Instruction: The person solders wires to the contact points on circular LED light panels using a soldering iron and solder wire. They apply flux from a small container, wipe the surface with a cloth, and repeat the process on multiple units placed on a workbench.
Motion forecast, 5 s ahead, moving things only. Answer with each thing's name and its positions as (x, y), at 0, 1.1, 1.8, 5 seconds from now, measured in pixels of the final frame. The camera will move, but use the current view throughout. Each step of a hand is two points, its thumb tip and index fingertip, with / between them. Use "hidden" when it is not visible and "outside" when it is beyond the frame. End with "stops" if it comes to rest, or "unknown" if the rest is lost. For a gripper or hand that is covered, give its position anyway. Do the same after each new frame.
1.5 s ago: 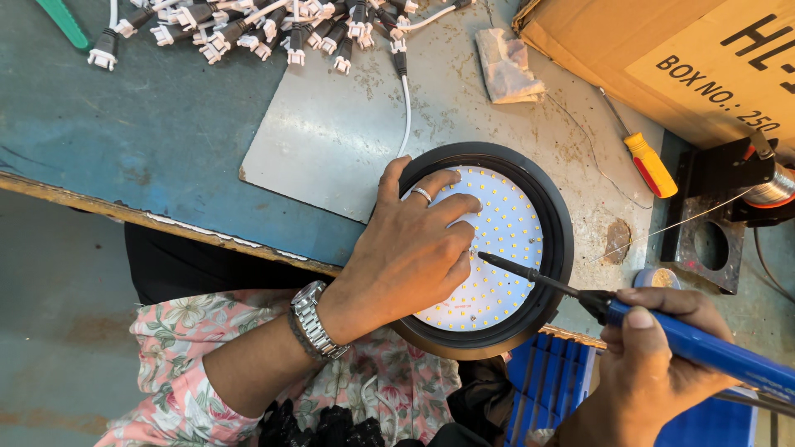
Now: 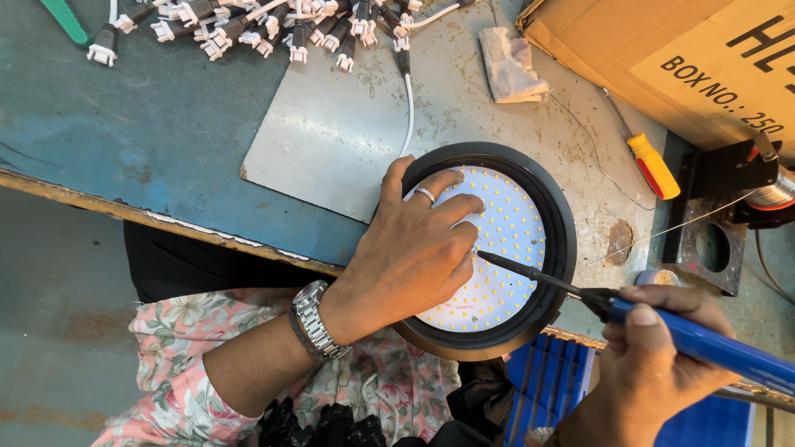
round LED panel in black housing: (475, 250) (476, 249) (477, 249) outside
blue-handled soldering iron: (646, 322) (649, 312) (643, 307) (533, 374)
left hand: (468, 254)/(457, 244) (467, 254)/(457, 244) (464, 252)/(459, 240) outside
right hand: (646, 310)/(654, 304) (658, 303)/(669, 299) (639, 290)/(648, 290) (510, 363)/(530, 370)

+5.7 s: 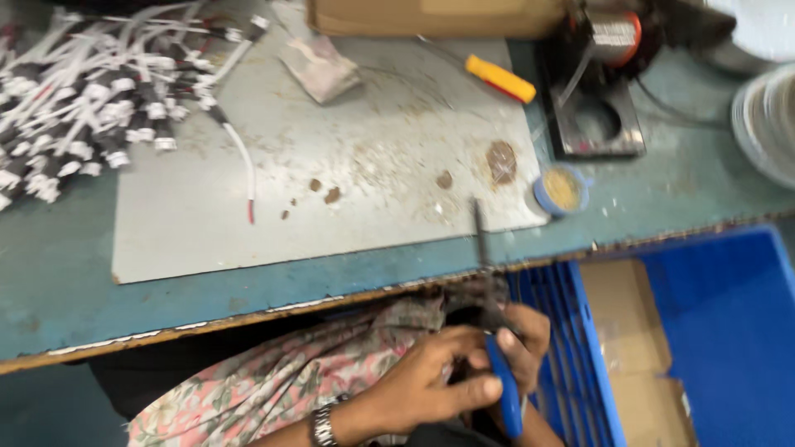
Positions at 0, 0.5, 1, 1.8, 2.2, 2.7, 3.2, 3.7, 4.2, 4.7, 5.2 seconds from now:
blue-handled soldering iron: (493, 338) (374, 283) (393, 306) (428, 347) (453, 315) (467, 305) (460, 307) (455, 313) (455, 324) (453, 327) (450, 332)
flat metal file: hidden hidden hidden hidden (540, 321) (543, 350) (586, 349) (544, 336) (505, 329) (545, 322) (486, 292)
left hand: (492, 393)/(489, 368) (359, 311)/(406, 304) (406, 341)/(424, 348) (474, 376)/(473, 377) (482, 338)/(469, 336) (491, 321)/(495, 318) (487, 320)/(493, 302) (478, 323)/(474, 311) (474, 323)/(477, 299) (456, 319)/(482, 302) (454, 325)/(472, 303)
right hand: (475, 349)/(502, 336) (417, 390)/(411, 364) (502, 233)/(500, 221) (508, 221)/(502, 208) (522, 345)/(525, 327) (534, 400)/(547, 365) (543, 413)/(584, 370) (523, 410)/(552, 361) (505, 401)/(522, 357) (540, 403)/(549, 355) (506, 382)/(503, 329)

